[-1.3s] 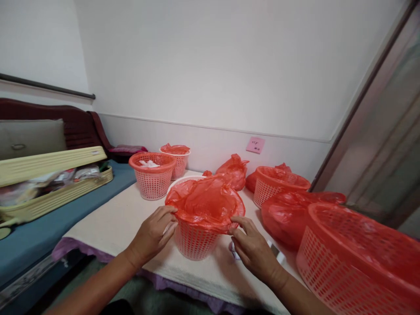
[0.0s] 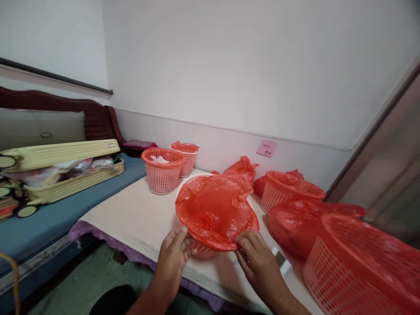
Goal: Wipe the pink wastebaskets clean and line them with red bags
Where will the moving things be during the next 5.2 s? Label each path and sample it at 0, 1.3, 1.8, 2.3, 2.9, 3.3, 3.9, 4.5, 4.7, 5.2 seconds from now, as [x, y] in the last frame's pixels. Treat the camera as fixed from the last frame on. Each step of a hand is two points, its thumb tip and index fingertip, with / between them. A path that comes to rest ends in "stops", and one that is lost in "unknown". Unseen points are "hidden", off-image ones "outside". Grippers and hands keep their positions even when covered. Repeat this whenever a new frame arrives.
white perforated wastebasket: [210, 227] [207, 232] [200, 242] [202, 243] [200, 243] [204, 243] [203, 242] [209, 245] [213, 243] [214, 244]
red plastic liner bag: [217, 210] [211, 249] [204, 255] [206, 254] [209, 250] [212, 249] [214, 248] [218, 251] [222, 249] [224, 248]
right hand: [239, 247]/[233, 243] [260, 223]/[257, 221] [247, 224]/[243, 216] [253, 226]/[248, 212] [252, 222]/[248, 215] [254, 211]/[253, 215] [252, 207]/[250, 213] [234, 197]/[234, 199] [241, 198]/[242, 201] [241, 197]/[243, 202]

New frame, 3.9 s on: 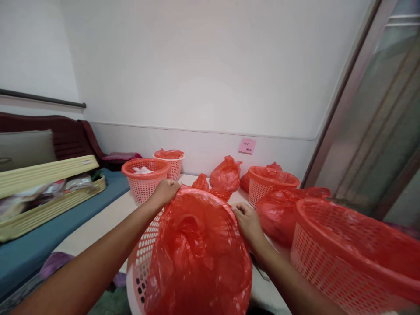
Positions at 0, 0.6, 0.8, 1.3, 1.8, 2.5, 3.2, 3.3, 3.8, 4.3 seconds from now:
white perforated wastebasket: [187, 250] [193, 252] [198, 249] [198, 250] [199, 250] [202, 246] [208, 237] [209, 236] [208, 230] [203, 226]
red plastic liner bag: [198, 254] [202, 256] [207, 253] [208, 253] [200, 252] [203, 246] [212, 232] [213, 232] [212, 223] [208, 212]
left hand: [185, 183]/[175, 191] [191, 188]/[186, 193] [177, 188]/[175, 192] [186, 210]/[181, 214] [164, 201]/[159, 212] [166, 217]/[162, 215] [162, 211]/[164, 215] [165, 215]/[165, 216] [172, 223]/[170, 223] [170, 201]/[171, 210]
right hand: [231, 206]/[231, 212] [214, 199]/[215, 201] [222, 198]/[223, 202] [221, 198]/[224, 203] [222, 199]/[225, 203] [223, 196]/[226, 201] [233, 196]/[236, 200] stops

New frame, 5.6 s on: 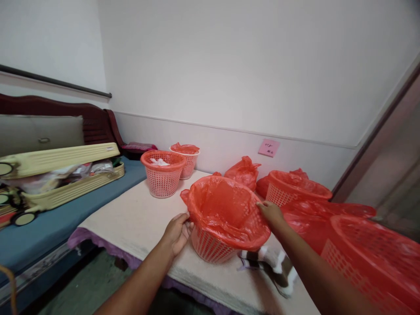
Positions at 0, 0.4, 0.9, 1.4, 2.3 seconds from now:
white perforated wastebasket: [220, 227] [221, 227] [223, 225] [226, 230] [233, 242]
red plastic liner bag: [226, 211] [226, 210] [226, 210] [228, 219] [233, 239]
left hand: [190, 214]/[191, 213] [191, 219]/[194, 220] [208, 231]/[205, 229] [206, 235]/[201, 241] [211, 258]/[208, 260]

